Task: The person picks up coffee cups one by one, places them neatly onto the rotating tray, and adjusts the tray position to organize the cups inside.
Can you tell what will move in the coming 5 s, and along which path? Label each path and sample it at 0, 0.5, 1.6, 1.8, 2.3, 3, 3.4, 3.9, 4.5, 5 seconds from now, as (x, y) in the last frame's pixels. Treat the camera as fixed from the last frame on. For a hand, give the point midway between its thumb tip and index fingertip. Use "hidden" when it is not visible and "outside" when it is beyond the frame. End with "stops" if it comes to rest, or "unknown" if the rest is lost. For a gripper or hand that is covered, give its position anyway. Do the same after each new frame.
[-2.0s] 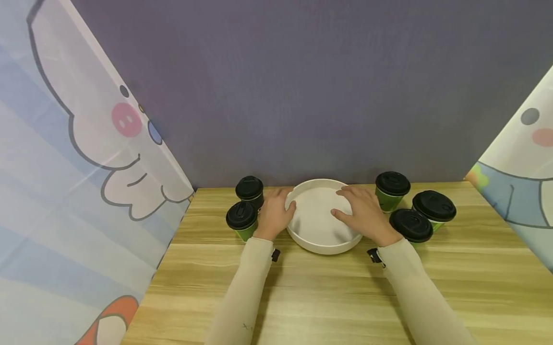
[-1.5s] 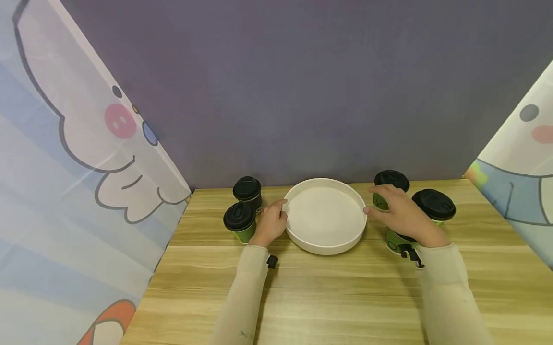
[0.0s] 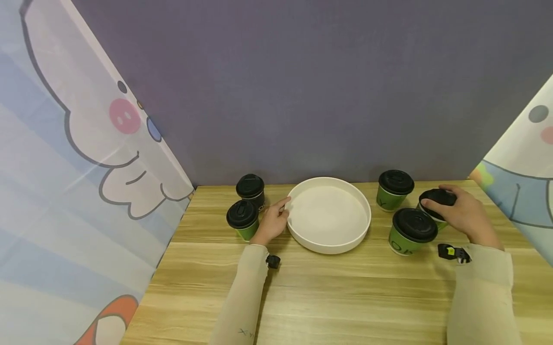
green coffee cup with black lid: (435, 208) (444, 199) (429, 182) (420, 183) (387, 188) (347, 203) (336, 211) (329, 213) (324, 214) (316, 215)
right hand: (442, 193) (454, 183) (442, 165) (432, 166) (391, 174) (346, 193) (334, 201) (329, 203) (324, 208) (320, 210)

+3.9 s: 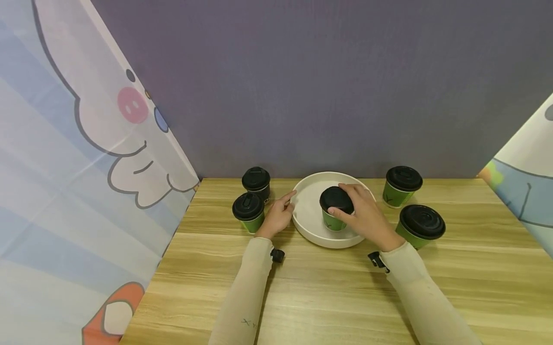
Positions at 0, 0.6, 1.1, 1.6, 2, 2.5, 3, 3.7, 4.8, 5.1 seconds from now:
green coffee cup with black lid: (335, 208) (330, 209) (323, 209) (321, 209) (322, 210) (321, 210) (321, 210) (317, 205) stops
left hand: (294, 197) (295, 198) (295, 198) (294, 197) (297, 202) (303, 214) (303, 213) (301, 212) (299, 209) (297, 208)
right hand: (336, 199) (331, 203) (327, 205) (326, 205) (326, 205) (326, 205) (327, 204) (372, 191) (415, 216) (414, 213)

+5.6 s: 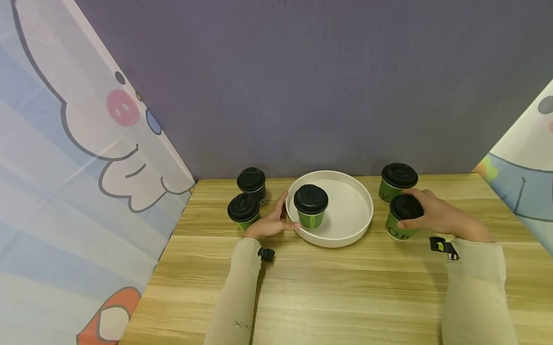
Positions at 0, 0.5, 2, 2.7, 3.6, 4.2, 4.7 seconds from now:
green coffee cup with black lid: (404, 217) (403, 210) (369, 192) (354, 200) (341, 214) (339, 216) (336, 216)
right hand: (406, 209) (405, 201) (371, 184) (354, 194) (339, 210) (336, 214) (334, 214)

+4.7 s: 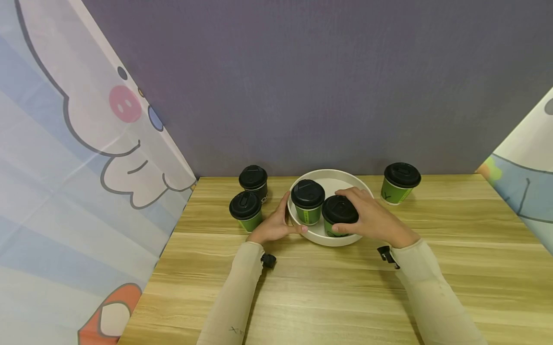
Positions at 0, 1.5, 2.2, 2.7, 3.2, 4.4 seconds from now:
green coffee cup with black lid: (308, 201) (308, 201) (307, 197) (307, 195) (306, 193) (306, 188)
green coffee cup with black lid: (339, 216) (339, 217) (335, 216) (332, 216) (328, 216) (320, 215)
left hand: (298, 210) (296, 208) (294, 206) (292, 205) (291, 202) (290, 200)
right hand: (336, 213) (367, 187) (405, 177) stops

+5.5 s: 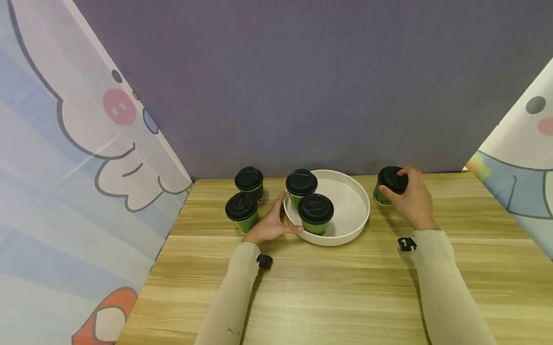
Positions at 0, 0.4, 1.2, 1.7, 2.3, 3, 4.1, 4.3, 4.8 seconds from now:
green coffee cup with black lid: (302, 188) (302, 188) (302, 188) (302, 184) (304, 182) (306, 179) stops
green coffee cup with black lid: (315, 214) (315, 214) (315, 214) (311, 212) (308, 211) (303, 207) (300, 204) stops
green coffee cup with black lid: (391, 185) (393, 180) (388, 176) (374, 180) (355, 193) (346, 202) (335, 211) stops
left hand: (292, 210) (293, 210) (292, 209) (290, 208) (288, 206) (286, 203) stops
right hand: (396, 180) (399, 175) (394, 172) (378, 178) (358, 191) (346, 195) (332, 208) stops

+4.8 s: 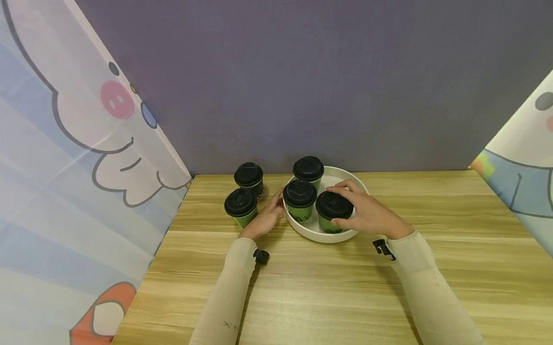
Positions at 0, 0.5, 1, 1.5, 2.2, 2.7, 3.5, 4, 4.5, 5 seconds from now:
green coffee cup with black lid: (308, 173) (310, 173) (313, 172) (314, 172) (319, 170) (324, 171) (326, 172) (329, 172) (332, 172) (336, 174)
green coffee cup with black lid: (300, 199) (298, 198) (298, 195) (297, 193) (296, 188) (297, 182) (298, 179) (299, 177) (302, 174) (305, 172)
green coffee cup with black lid: (333, 211) (331, 211) (326, 211) (325, 211) (319, 210) (312, 208) (309, 206) (307, 205) (304, 203) (302, 200)
left hand: (284, 199) (294, 204) (293, 204) (291, 203) (287, 201) (285, 197) (283, 203) (274, 195) (242, 188) (244, 199)
right hand: (331, 208) (325, 208) (322, 209) (335, 191) (368, 189) (370, 190) (371, 197) (371, 202) (371, 204) (371, 207)

